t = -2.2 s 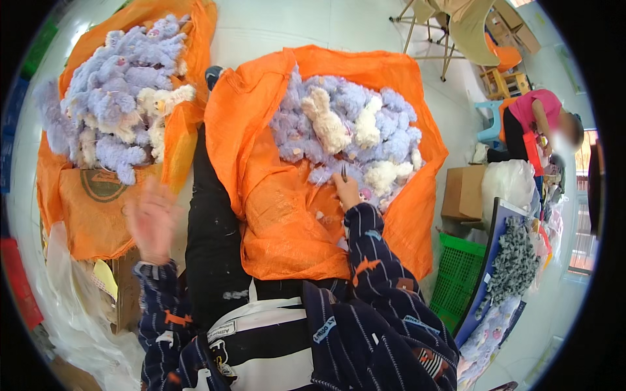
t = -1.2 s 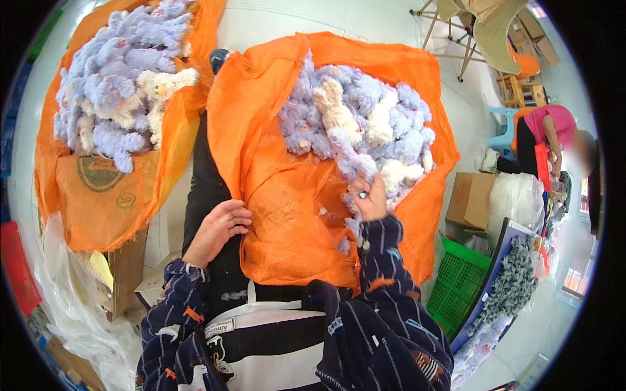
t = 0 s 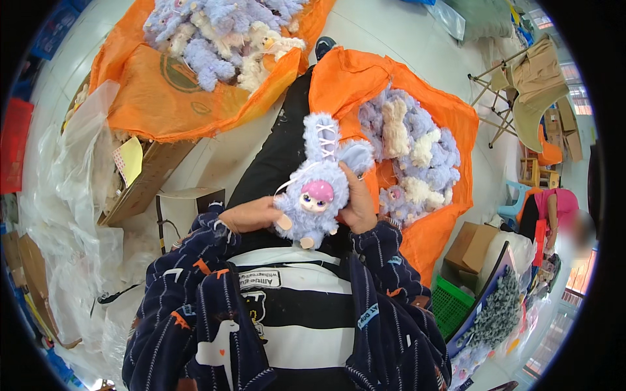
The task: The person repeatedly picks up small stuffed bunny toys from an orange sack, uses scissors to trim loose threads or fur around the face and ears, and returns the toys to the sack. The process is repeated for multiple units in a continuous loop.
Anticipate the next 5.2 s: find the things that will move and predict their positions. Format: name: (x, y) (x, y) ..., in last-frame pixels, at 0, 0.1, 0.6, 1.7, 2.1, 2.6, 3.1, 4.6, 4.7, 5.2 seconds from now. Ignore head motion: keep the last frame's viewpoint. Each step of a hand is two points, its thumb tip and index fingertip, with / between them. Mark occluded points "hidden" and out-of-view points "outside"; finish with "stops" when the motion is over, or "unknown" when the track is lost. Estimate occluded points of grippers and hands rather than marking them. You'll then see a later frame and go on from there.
small thread snips: (361, 204) (359, 202) (352, 197) (329, 207) (326, 198) (395, 210) hidden (361, 192) (364, 188) (366, 175)
purple plush bunny: (316, 194) (319, 193) (312, 169) (308, 165) (299, 158) outside hidden hidden hidden hidden
purple plush bunny: (395, 199) (395, 199) (395, 199) (395, 199) (395, 199) (392, 199) (387, 204) (327, 165) (327, 170) (333, 185)
left hand: (292, 212)/(307, 202) (292, 219)/(309, 208) (310, 195)/(319, 185) (311, 200)/(314, 179) (296, 196)/(296, 174) (240, 91)/(258, 89) (264, 125)/(277, 124) (324, 194)/(330, 179) (324, 198)/(330, 182) (323, 216)/(330, 196)
right hand: (340, 166)/(330, 160) (341, 163)/(328, 158) (336, 195)/(334, 190) (316, 208)/(327, 204) (321, 193)/(317, 208) (389, 203)/(388, 206) (371, 211)/(375, 212) (348, 189)/(347, 186) (353, 187)/(351, 188) (353, 171)/(357, 171)

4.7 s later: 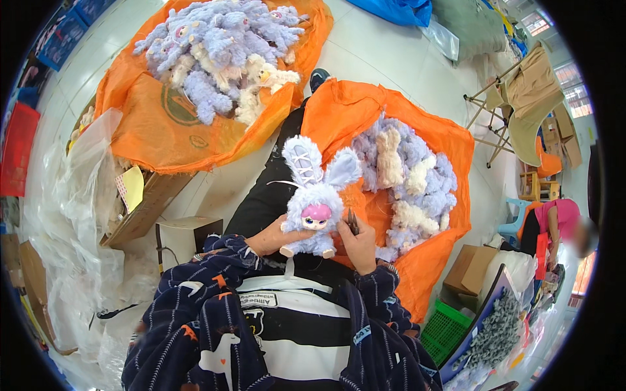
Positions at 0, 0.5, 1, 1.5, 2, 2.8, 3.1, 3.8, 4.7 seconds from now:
small thread snips: (352, 223) (352, 212) (350, 207) (343, 206) stops
purple plush bunny: (316, 206) (323, 220) stops
left hand: (312, 234)/(319, 218) (312, 250)/(319, 230) stops
right hand: (341, 222)/(340, 222) (339, 209)/(343, 208) (346, 213)/(352, 199) (345, 214)/(347, 202) (343, 211)/(344, 204) (346, 212)/(348, 204) (346, 212)/(349, 200) (345, 213)/(348, 204) (344, 213)/(344, 205)

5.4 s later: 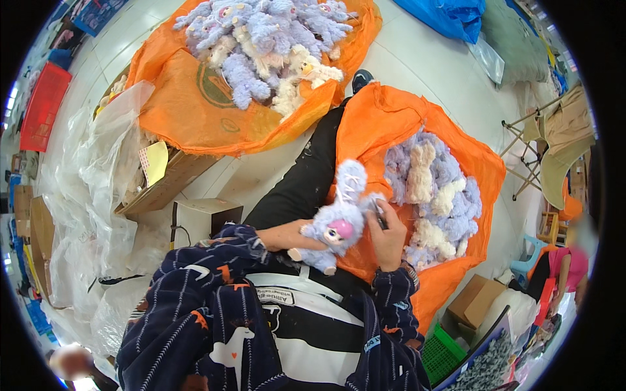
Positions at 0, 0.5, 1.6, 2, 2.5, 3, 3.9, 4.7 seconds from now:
small thread snips: (380, 217) (408, 232) (401, 217) (352, 241) (394, 231) (357, 232) (365, 223) (378, 232)
purple plush bunny: (338, 221) outside hidden hidden hidden hidden hidden hidden
cream plush bunny: (421, 173) (421, 173) (391, 168) (320, 182) (338, 219) (323, 229) (337, 228) (336, 213)
left hand: (325, 249)/(334, 237) (258, 85)/(267, 89) (362, 200)/(364, 188) (325, 216)/(332, 199) (326, 252)/(337, 231) (314, 226)/(323, 218) (321, 211)/(330, 189) (313, 248)/(326, 225)
right hand: (369, 215)/(377, 203) (404, 229)/(399, 232) (384, 209)/(394, 201) (336, 240)/(348, 226) (375, 227)/(376, 220) (336, 224)/(337, 212) (346, 217)/(348, 204) (358, 223)/(368, 207)

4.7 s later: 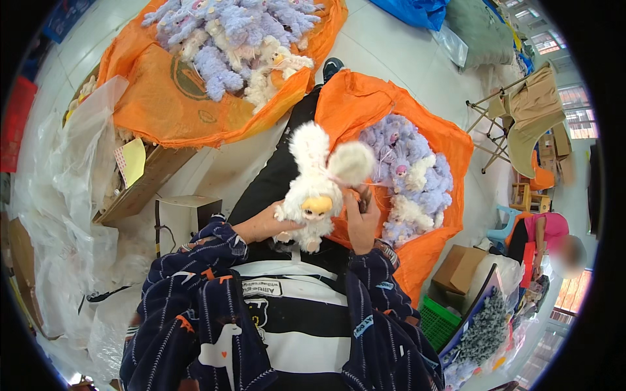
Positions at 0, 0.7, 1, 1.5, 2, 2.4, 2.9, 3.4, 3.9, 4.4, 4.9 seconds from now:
small thread snips: (363, 202) (346, 220) (389, 182) (354, 171) (393, 196) (343, 228) (383, 208) (388, 210) (370, 240) (376, 185) (414, 179)
orange woven sack: (383, 178) (383, 178) (383, 178) (383, 178) (383, 178) (383, 178) (383, 178) (383, 178) (383, 178) (394, 169) (403, 173)
cream plush bunny: (316, 194) (274, 160) outside (152, 19) stops
purple plush bunny: (379, 172) (379, 172) (379, 172) (361, 160) (383, 156) (322, 177) (329, 204) (241, 82) hidden hidden hidden
left hand: (303, 227)/(311, 204) (285, 190)/(286, 168) (225, 80)/(254, 70) (312, 151)/(320, 159) (329, 168)/(338, 171) (322, 207)/(328, 194) (320, 233)/(330, 222) (215, 118)/(228, 109) (353, 137)/(346, 110) (339, 123)/(340, 124) (354, 262)/(355, 254)
right hand: (343, 196)/(350, 181) (331, 216)/(329, 214) (381, 176)/(381, 177) (352, 171)/(356, 167) (382, 194)/(386, 187) (334, 227)/(343, 216) (361, 208)/(360, 206) (379, 205)/(371, 207) (366, 235)/(358, 240) (373, 177)/(362, 180) (414, 145)/(397, 134)

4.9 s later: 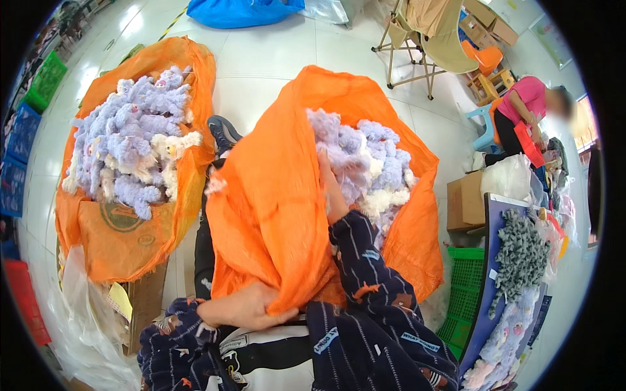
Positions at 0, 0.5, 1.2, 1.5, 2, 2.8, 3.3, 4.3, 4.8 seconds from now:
small thread snips: (342, 187) (374, 146) (408, 18) hidden hidden (388, 206) (259, 305) (294, 238) (293, 244)
orange woven sack: (318, 195) (318, 230) (282, 213) (297, 208) (296, 225) (271, 209) stops
purple plush bunny: hidden hidden hidden hidden (333, 194) (344, 209) (230, 244) (262, 271) (260, 281)
left hand: (293, 317)/(294, 307) (274, 337)/(279, 329) (208, 242)/(208, 234) (197, 205)/(198, 207) (191, 260)/(182, 262) (158, 258)/(154, 256) (234, 263)/(246, 247) (263, 297)/(266, 268) (224, 256)/(225, 242)
right hand: (317, 156)/(298, 155) (341, 155)/(336, 161) (267, 41)/(255, 63) (262, 194)/(272, 174) (339, 198)/(346, 185) (374, 213)/(384, 210) (251, 308)/(244, 294) (269, 240)/(272, 232) (267, 248)/(269, 240)

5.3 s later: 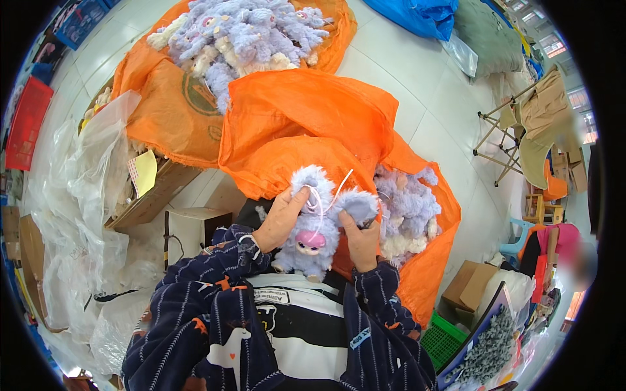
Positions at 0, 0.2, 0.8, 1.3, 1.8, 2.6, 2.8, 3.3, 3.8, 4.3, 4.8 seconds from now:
small thread snips: (367, 221) (370, 225) (377, 213) (371, 240) (445, 240) (370, 233) (385, 226) (389, 218) (375, 239) (379, 228) (347, 245)
purple plush bunny: (313, 232) (318, 231) (324, 227) outside hidden hidden hidden hidden hidden hidden hidden
purple plush bunny: hidden hidden (403, 212) (375, 218) (418, 196) (329, 242) (340, 238) (347, 232) (347, 218) (351, 214) (332, 191)
left hand: (307, 190)/(319, 186) (316, 237)/(319, 216) (298, 262)/(311, 245) (251, 96)/(266, 86) (326, 214)/(327, 177) (326, 217)/(335, 206) (320, 199)/(343, 204) (337, 261)/(344, 245) (336, 252)/(346, 239) (332, 251)/(344, 233) (323, 233)/(330, 221)
right hand: (344, 213)/(345, 209) (347, 214)/(348, 210) (358, 206)/(353, 208) (371, 234)/(368, 242) (433, 237)/(437, 230) (346, 227)/(350, 215) (363, 218)/(363, 208) (372, 208)/(372, 201) (361, 238)/(372, 218) (363, 225)/(368, 213) (344, 242)/(356, 234)

